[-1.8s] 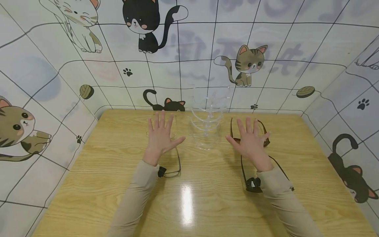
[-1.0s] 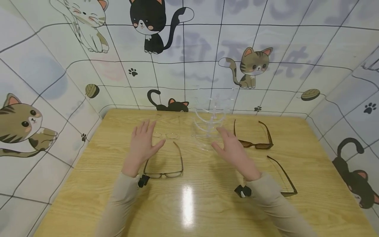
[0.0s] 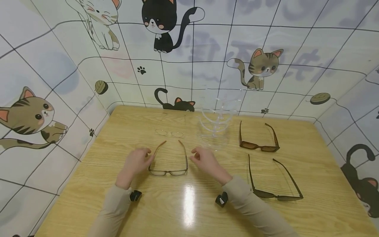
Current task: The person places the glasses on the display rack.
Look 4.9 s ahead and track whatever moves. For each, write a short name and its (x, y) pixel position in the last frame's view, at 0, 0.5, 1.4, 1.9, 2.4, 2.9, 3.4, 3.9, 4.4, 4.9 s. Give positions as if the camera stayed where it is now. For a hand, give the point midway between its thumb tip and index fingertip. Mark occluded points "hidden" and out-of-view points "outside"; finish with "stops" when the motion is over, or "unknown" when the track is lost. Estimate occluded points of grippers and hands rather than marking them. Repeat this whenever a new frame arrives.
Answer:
thin gray-framed eyeglasses: (168, 172) (168, 172) (179, 173) (195, 168) (206, 164) (214, 153) (216, 141) (217, 136) stops
left hand: (154, 155) (155, 161) (167, 159) (181, 154) (193, 149) (199, 141) (202, 132) (202, 128) stops
right hand: (193, 156) (189, 162) (202, 164) (218, 161) (229, 157) (235, 148) (236, 135) (236, 128) stops

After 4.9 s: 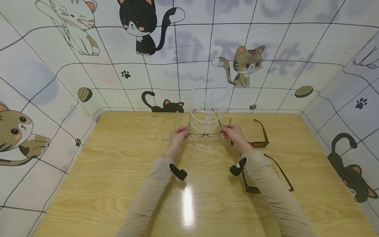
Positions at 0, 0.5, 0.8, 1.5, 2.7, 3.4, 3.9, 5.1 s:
left hand: (190, 129) (190, 129) (188, 129) (175, 133) (151, 138) (142, 136) (144, 131) (144, 132)
right hand: (224, 127) (226, 127) (229, 127) (221, 134) (189, 142) (180, 140) (177, 137) (173, 137)

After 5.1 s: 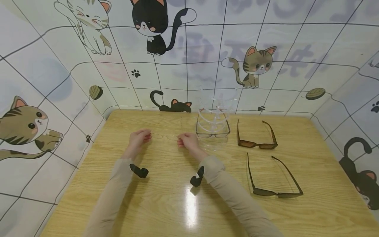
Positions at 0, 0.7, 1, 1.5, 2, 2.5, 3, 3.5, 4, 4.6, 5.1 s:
rimless gold eyeglasses: (165, 136) (164, 137) (166, 139) (175, 145) (185, 150) (196, 152) (205, 151) (211, 144) (214, 132) (214, 124) (214, 123)
left hand: (152, 131) (151, 132) (152, 135) (158, 141) (166, 146) (178, 147) (187, 144) (194, 139) (198, 128) (200, 121) (201, 122)
right hand: (181, 136) (182, 136) (186, 138) (195, 144) (206, 149) (217, 153) (226, 152) (232, 144) (234, 131) (234, 122) (234, 122)

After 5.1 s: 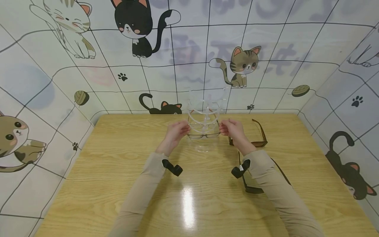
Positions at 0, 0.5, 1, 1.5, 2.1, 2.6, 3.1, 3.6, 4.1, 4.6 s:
left hand: (191, 123) (191, 125) (191, 126) (193, 134) (202, 140) (213, 148) (226, 156) (238, 168) (242, 173) (249, 178)
right hand: (223, 122) (223, 124) (226, 123) (232, 128) (241, 135) (254, 140) (270, 149) (282, 157) (294, 169) (294, 179)

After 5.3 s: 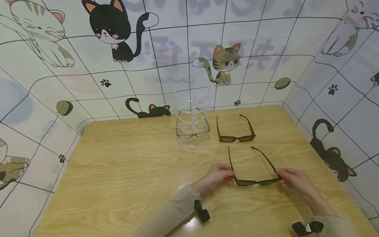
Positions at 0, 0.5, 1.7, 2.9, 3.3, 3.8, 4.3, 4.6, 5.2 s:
black sunglasses: (258, 182) (251, 172) (224, 152) (198, 126) (195, 119) (194, 115) stops
left hand: (238, 172) (231, 161) (200, 143) (175, 118) (173, 111) (174, 108) (174, 109) (173, 109) (177, 123)
right hand: (278, 171) (276, 162) (248, 138) (220, 114) (218, 108) (216, 105) (216, 106) (216, 106) (224, 114)

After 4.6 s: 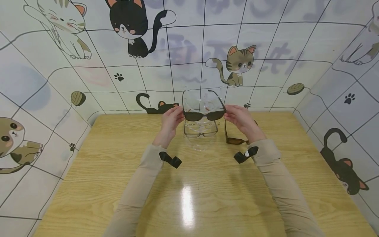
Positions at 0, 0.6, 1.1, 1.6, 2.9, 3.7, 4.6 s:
brown sunglasses: (245, 141) (245, 141) (245, 141) (245, 141) (245, 141) (246, 142) (259, 148)
left hand: (184, 107) (187, 121) (194, 131) (206, 137) (229, 137) (231, 137) (242, 140)
right hand: (227, 107) (234, 115) (240, 122) (249, 127) (269, 137) (265, 139) (281, 146)

